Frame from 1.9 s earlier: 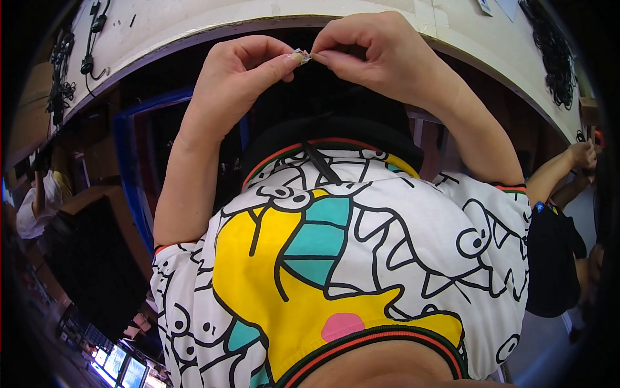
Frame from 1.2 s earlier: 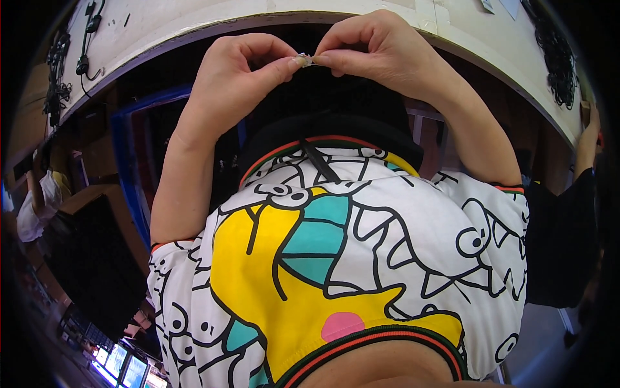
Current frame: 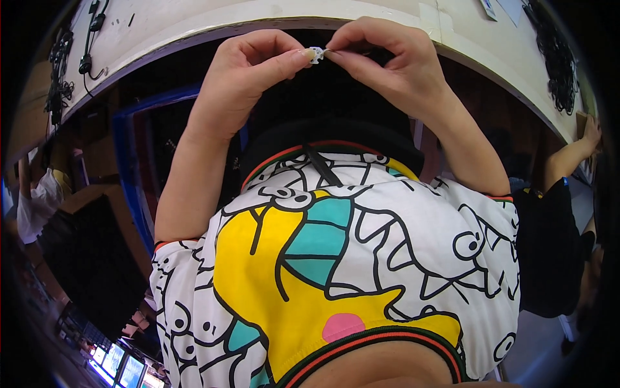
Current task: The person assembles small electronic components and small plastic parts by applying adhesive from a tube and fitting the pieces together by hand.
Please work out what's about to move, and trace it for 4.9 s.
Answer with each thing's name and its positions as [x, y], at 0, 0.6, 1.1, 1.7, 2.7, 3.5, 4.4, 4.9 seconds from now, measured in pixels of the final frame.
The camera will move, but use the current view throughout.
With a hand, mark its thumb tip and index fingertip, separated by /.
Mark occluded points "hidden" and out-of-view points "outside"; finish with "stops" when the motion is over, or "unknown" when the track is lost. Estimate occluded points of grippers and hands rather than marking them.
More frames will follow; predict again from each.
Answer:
black gooseneck lamp with wired LED board: [316, 54] [312, 41] [309, 43] [323, 11] [214, 35] [237, 54] [252, 62] [244, 59]
white adhesive tube: [488, 9] [488, 9] [488, 9] [488, 9] outside [286, 71] [306, 90] [299, 90]
left hand: [307, 58]/[309, 60] [299, 44]/[307, 47] [294, 47]/[305, 48] [297, 54]/[294, 31] [254, 25]/[249, 18] [279, 51]/[274, 37] [298, 68]/[291, 57] [290, 65]/[284, 56]
right hand: [340, 61]/[329, 49] [343, 63]/[332, 50] [338, 66]/[328, 53] [335, 14]/[315, 23] outside [291, 39]/[297, 29] [291, 60]/[312, 61] [282, 57]/[308, 58]

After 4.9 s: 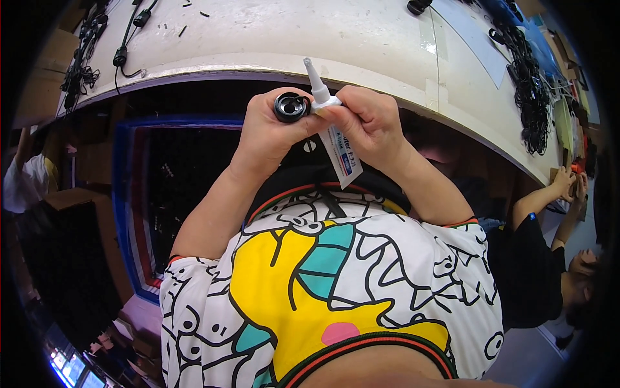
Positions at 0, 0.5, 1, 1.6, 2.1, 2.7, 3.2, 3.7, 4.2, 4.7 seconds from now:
black gooseneck lamp with wired LED board: [291, 107] [290, 105] [295, 100] [289, 101] [285, 104] [289, 104] [300, 96] [301, 76] [275, 62] [276, 64]
white adhesive tube: [336, 143] [337, 143] [348, 137] [394, 153] [386, 155] [374, 147] [412, 106] [451, 55] [467, 55] [467, 55]
left hand: [327, 120]/[323, 111] [324, 121]/[321, 112] [335, 115]/[330, 99] [328, 114]/[331, 86] [321, 115]/[327, 89] [317, 112]/[322, 91] [334, 111]/[329, 75] [329, 88]/[306, 52] [299, 73]/[297, 33] [293, 78]/[289, 36]
right hand: [323, 113]/[340, 117] [321, 111]/[338, 118] [333, 99]/[341, 109] [361, 98]/[367, 142] [348, 103]/[350, 148] [325, 114]/[328, 131] [409, 62]/[393, 75] [456, 33]/[461, 40] [296, 161]/[280, 135] [300, 146]/[296, 138]

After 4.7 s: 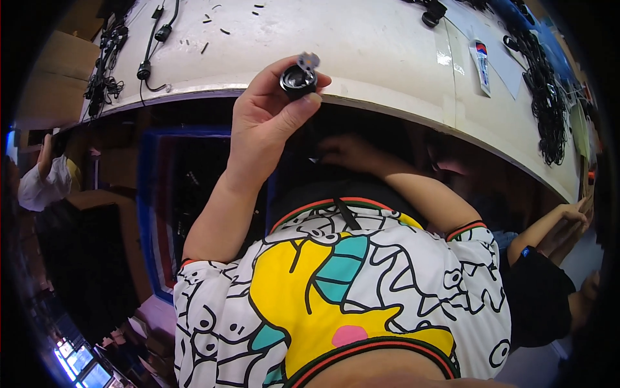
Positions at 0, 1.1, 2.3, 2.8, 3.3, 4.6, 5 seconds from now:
black gooseneck lamp with wired LED board: [298, 81] [318, 115] [326, 113] [318, 102] [321, 118] [326, 124] [323, 126]
left hand: [314, 100]/[309, 58] [320, 101]/[337, 109] [319, 93]/[347, 109] [339, 126]/[340, 85] [337, 141]/[349, 105] [331, 130]/[344, 118] [332, 129]/[343, 122]
right hand: [322, 160]/[319, 151] [333, 147]/[337, 144] [336, 154]/[338, 148] [324, 162]/[318, 147] [340, 147]/[337, 144] stops

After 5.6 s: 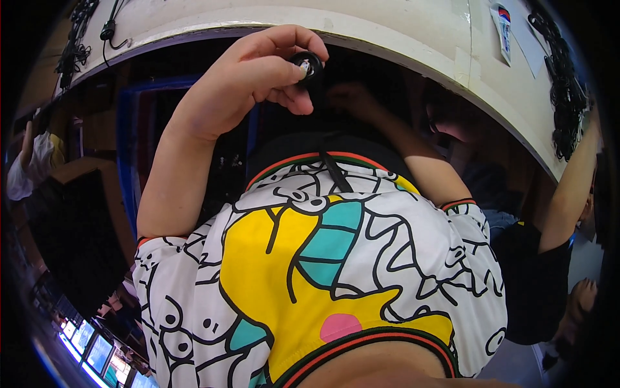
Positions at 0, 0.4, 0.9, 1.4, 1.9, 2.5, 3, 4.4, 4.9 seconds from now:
black gooseneck lamp with wired LED board: [305, 69] [304, 72] [303, 75] [301, 74] [318, 66] [267, 21] [254, 18] [321, 44] [300, 34]
clear round plastic lens: hidden hidden hidden hidden hidden hidden hidden [324, 36] [303, 27]
left hand: [299, 73]/[322, 60] [299, 69]/[328, 55] [303, 76]/[327, 67] [306, 78]/[324, 71] [311, 73]/[338, 61] [269, 43]/[285, 6] [268, 37]/[278, 3] [326, 58]/[336, 45] [298, 51]/[320, 39]
right hand: [329, 101]/[323, 98] [331, 99]/[323, 96] [332, 101]/[323, 96] [331, 107]/[322, 104] [331, 105]/[322, 100] outside outside outside outside

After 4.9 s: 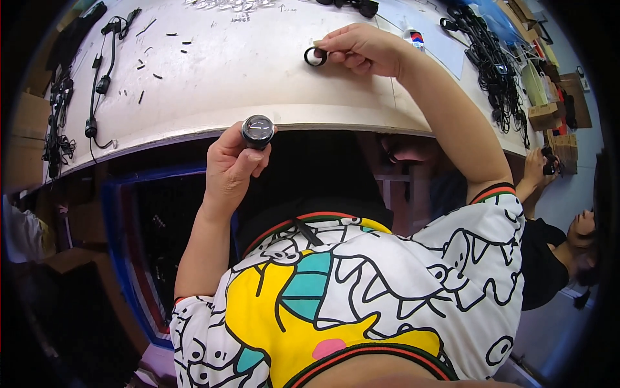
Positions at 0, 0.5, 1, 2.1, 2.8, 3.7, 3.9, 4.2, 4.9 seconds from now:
black gooseneck lamp with wired LED board: [257, 133] [278, 129] [301, 145] [306, 141] [199, 89] [463, 70] [450, 25] [456, 33] [454, 26]
clear round plastic lens: [258, 126] [281, 121] hidden hidden hidden hidden hidden hidden hidden
black ring cap: [316, 56] [300, 90] [313, 132] [319, 137] [198, 82] [423, 20] [442, 21] [450, 30] [448, 23]
black gooseneck lamp with wired LED board: [91, 128] [91, 128] [91, 128] [91, 128] [91, 128] [91, 128] [91, 128] [91, 128] [86, 98]
left hand: [259, 149]/[272, 131] [279, 147]/[286, 130] [306, 164]/[308, 145] [302, 162]/[302, 146] [214, 115]/[225, 88] [312, 93]/[304, 58] [232, 101]/[232, 76] [97, 110]/[94, 99] [90, 102]/[85, 107]
right hand: [319, 45]/[323, 53] [312, 105]/[297, 80] [320, 151]/[314, 119] [319, 164]/[335, 131] [306, 158]/[289, 145] [463, 84]/[465, 69] [499, 50]/[501, 44] [491, 41]/[499, 35] [306, 55]/[301, 49]

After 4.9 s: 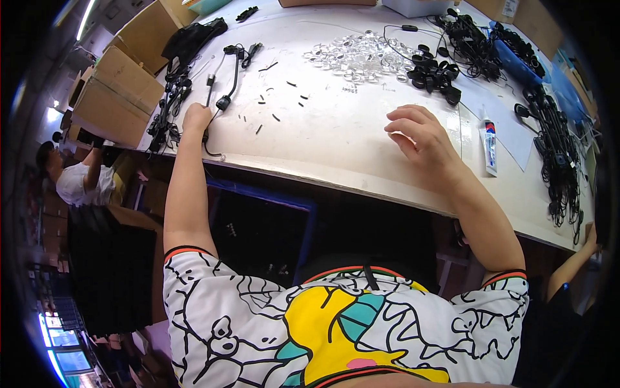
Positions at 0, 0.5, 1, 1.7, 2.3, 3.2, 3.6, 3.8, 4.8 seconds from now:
black gooseneck lamp with wired LED board: [207, 101] [148, 84] [225, 181] [274, 161] [372, 227] [370, 235] [373, 238] [373, 238] [382, 215]
left hand: [209, 105]/[202, 106] [157, 81]/[155, 75] [296, 181]/[310, 174] [247, 175]/[266, 141] [385, 229]/[384, 204] [364, 227]/[369, 218] [369, 233]/[367, 228] [367, 235]/[364, 231] [373, 209]/[376, 209]
right hand: [399, 136]/[395, 130] [407, 121]/[405, 112] [371, 235]/[369, 203] [383, 230]/[382, 220] [373, 212]/[373, 199] [380, 240]/[377, 239] [384, 237]/[379, 239] [383, 239]/[381, 240] [392, 220]/[389, 213]

